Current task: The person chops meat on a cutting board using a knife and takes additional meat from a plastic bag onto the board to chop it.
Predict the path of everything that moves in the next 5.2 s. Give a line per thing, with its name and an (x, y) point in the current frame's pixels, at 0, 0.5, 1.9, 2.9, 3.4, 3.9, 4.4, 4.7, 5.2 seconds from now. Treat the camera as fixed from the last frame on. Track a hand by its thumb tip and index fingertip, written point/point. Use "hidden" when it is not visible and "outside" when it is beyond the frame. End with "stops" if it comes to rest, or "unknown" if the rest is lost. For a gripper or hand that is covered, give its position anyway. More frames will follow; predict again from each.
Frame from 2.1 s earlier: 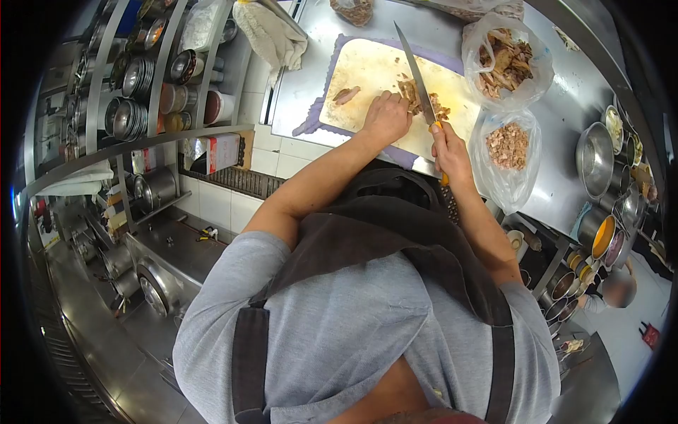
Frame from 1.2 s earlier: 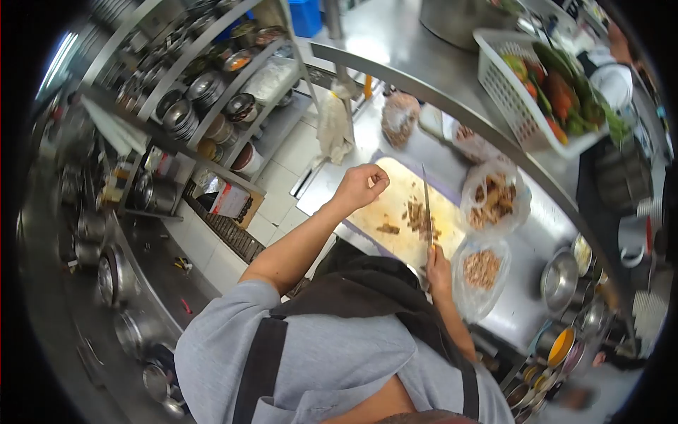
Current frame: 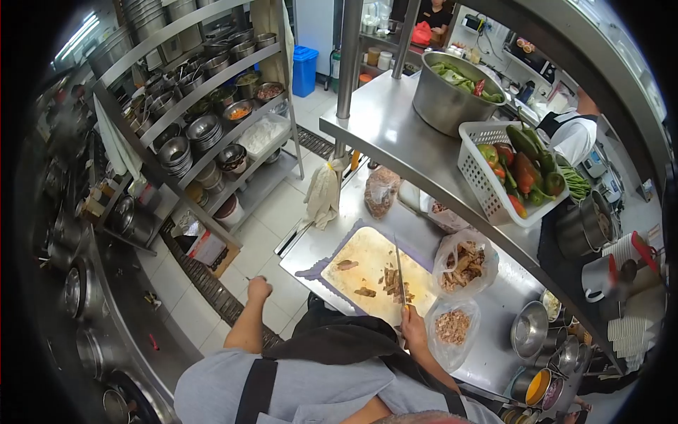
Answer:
long knife with orange handle: (402, 284) (400, 285) (385, 293) (384, 280) (383, 280) (381, 279) (384, 291) (385, 290) (393, 286)
pinkish piece of meat: (347, 264) (347, 264) (347, 264) (347, 264) (347, 264) (347, 264) (348, 264) (349, 263) (365, 271)
brown piece of meat: (366, 291) (366, 291) (378, 291) (380, 279) (376, 285) (376, 285) hidden hidden hidden
left hand: (267, 283)/(265, 278) (366, 269)/(372, 260) (374, 285)/(375, 283) (377, 279)/(374, 279) (406, 261)/(405, 258) (406, 261)/(402, 260) (380, 245)/(379, 238) (351, 264)/(344, 258) (365, 268)/(359, 269)
right hand: (406, 305)/(407, 306) (397, 305)/(399, 304) (393, 312)/(394, 311) (388, 296)/(389, 298) (384, 300)/(389, 298) (384, 307)/(389, 298) (384, 313)/(390, 308) (388, 318)/(394, 312) (394, 312)/(401, 307)

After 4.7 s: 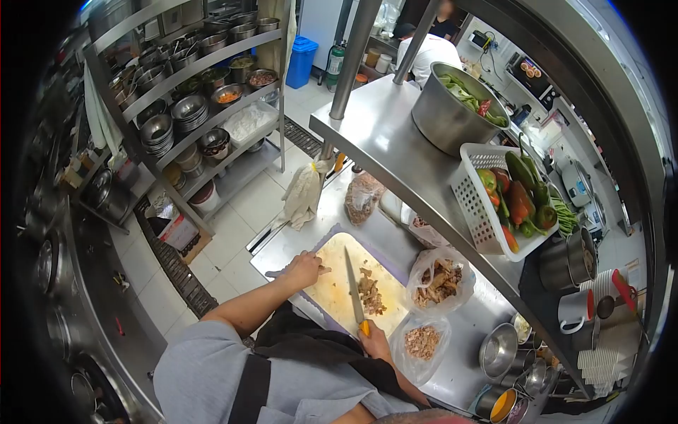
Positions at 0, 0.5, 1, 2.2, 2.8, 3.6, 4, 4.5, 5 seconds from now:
long knife with orange handle: (357, 300) (366, 296) (366, 298) (357, 296) (352, 288) (390, 320) (382, 321) (375, 313) (356, 301)
pinkish piece of meat: (322, 269) (338, 279) (345, 289) (349, 290) (349, 289) hidden hidden hidden hidden
bunch of sliced meat strips: (370, 293) (370, 293) (370, 293) (370, 293) (370, 293) (378, 295) (364, 295) (357, 294) (352, 287)
left hand: (324, 270)/(317, 263) (339, 276)/(332, 276) (338, 285)/(344, 282) (345, 285)/(346, 284) (347, 285)/(348, 285) (371, 287)/(385, 284) (359, 290)/(364, 286) (338, 297)/(363, 290) (344, 295)/(358, 282)
right hand: (358, 328)/(364, 323) (364, 322)/(371, 318) (364, 323)/(372, 318) (363, 315)/(364, 313) (359, 304)/(358, 306) (386, 341)/(389, 342) (377, 345)/(383, 342) (368, 334)/(371, 335) (349, 317)/(353, 318)

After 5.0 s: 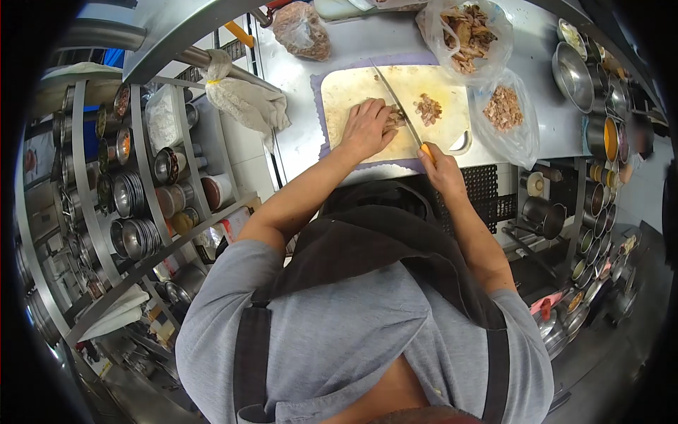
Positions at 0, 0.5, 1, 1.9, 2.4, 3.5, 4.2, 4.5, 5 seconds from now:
long knife with orange handle: (410, 125) (414, 126) (414, 123) (404, 110) (414, 118) (412, 104) (415, 101) (403, 108) (412, 106)
bunch of sliced meat strips: (392, 119) (400, 119) (400, 121) (395, 121) (406, 121) stops
left hand: (394, 131)/(392, 106) (400, 124)/(401, 110) (396, 117)/(394, 108) (392, 108)/(391, 104) (406, 118)/(403, 113) (401, 123)/(402, 113) stops
right hand: (420, 149)/(424, 144) (423, 154)/(423, 151) (425, 151)/(424, 150) (414, 132)/(414, 134) (423, 141)/(420, 147) (418, 124)/(417, 133) (422, 124)/(423, 125) (412, 130)/(414, 129) (421, 129)/(420, 130)

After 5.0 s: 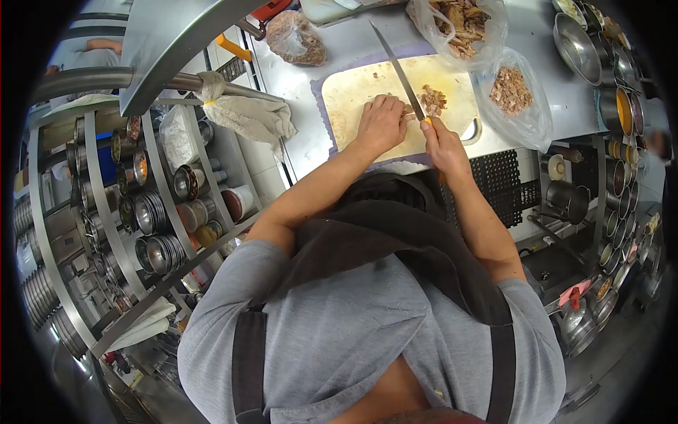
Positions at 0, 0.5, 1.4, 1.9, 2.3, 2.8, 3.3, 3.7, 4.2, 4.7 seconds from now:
long knife with orange handle: (413, 100) (407, 102) (410, 102) (414, 107) (409, 112) (410, 114) (414, 116) (409, 122) (399, 111) (411, 115)
left hand: (404, 119)/(402, 105) (404, 117)/(402, 104) (392, 104)/(387, 92) (400, 124)/(393, 104) (398, 130)/(393, 100) (399, 126)/(395, 107) (397, 126)/(393, 105) (397, 122)/(395, 113) (394, 114)/(393, 108) (395, 116)/(395, 109)
right hand: (424, 122)/(425, 123) (419, 122)/(422, 122) (420, 118)/(422, 124) (425, 127)/(425, 130) (421, 133)/(424, 130) (423, 138)/(425, 135) (428, 141)/(428, 141) (428, 150)/(429, 146) (412, 129)/(416, 131) (420, 132)/(420, 141)

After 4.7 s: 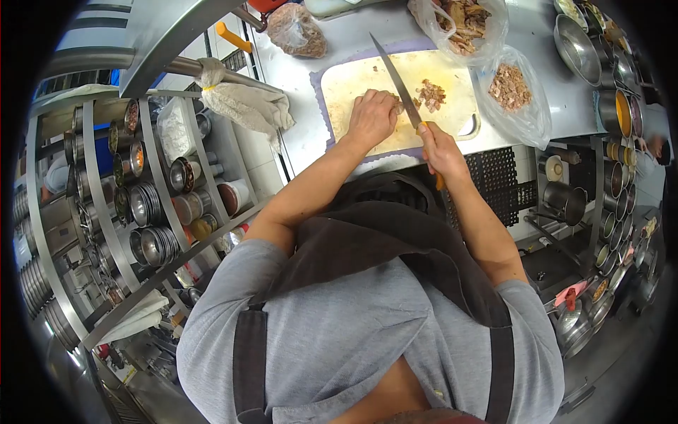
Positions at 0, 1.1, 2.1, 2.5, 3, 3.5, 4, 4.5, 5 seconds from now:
long knife with orange handle: (410, 107) (402, 93) (394, 93) (405, 103) (393, 97) (402, 103) (389, 97) (404, 102) (391, 105)
left hand: (394, 108)/(394, 102) (398, 106)/(398, 100) (391, 104)/(392, 98) (388, 105)/(385, 101) (387, 104)/(387, 101) (387, 106)/(384, 100) (384, 104)/(385, 100) stops
right hand: (419, 125)/(419, 134) (412, 109)/(415, 109) (404, 108)/(409, 111) (421, 121)/(424, 122) (404, 114)/(409, 117) (416, 122)/(419, 123) (400, 116)/(407, 119) (418, 117)/(420, 120) (401, 121)/(407, 124)

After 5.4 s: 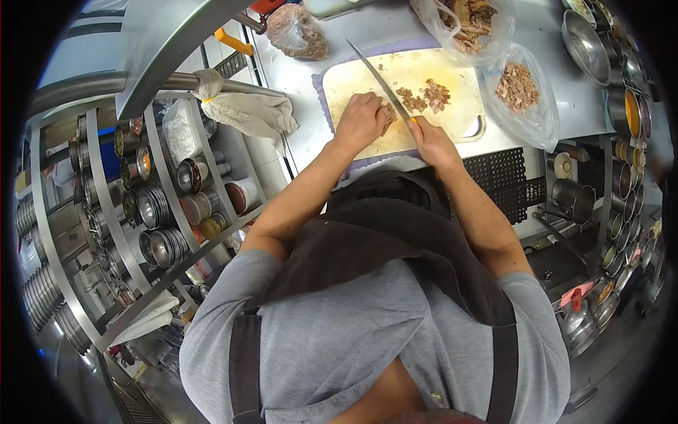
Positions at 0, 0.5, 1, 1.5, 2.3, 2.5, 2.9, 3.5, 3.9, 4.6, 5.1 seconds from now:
long knife with orange handle: (397, 105) (392, 112) (393, 105) (390, 118) (385, 118) (373, 103) (402, 108) (417, 106) (407, 114) (412, 113) (415, 112)
bunch of sliced meat strips: (388, 114) (388, 116) (384, 117) (383, 123) (380, 125) (379, 125) (375, 121) (397, 108) (394, 110) (395, 111) (388, 107)
left hand: (384, 109)/(382, 97) (382, 112)/(382, 106) (378, 113)/(378, 109) (376, 113)/(378, 108) (370, 113)/(371, 108) (370, 113)/(371, 107) (369, 113)/(361, 102) (393, 115)/(390, 98) (390, 115)/(386, 100) (395, 114)/(395, 107) (373, 89)/(372, 86)
right hand: (411, 120)/(414, 121) (409, 131)/(415, 132) (406, 121)/(410, 122) (406, 136)/(412, 138) (402, 136)/(408, 137) (388, 118)/(395, 119) (417, 127)/(421, 132) (431, 128)/(434, 131) (427, 141)/(431, 139) unknown

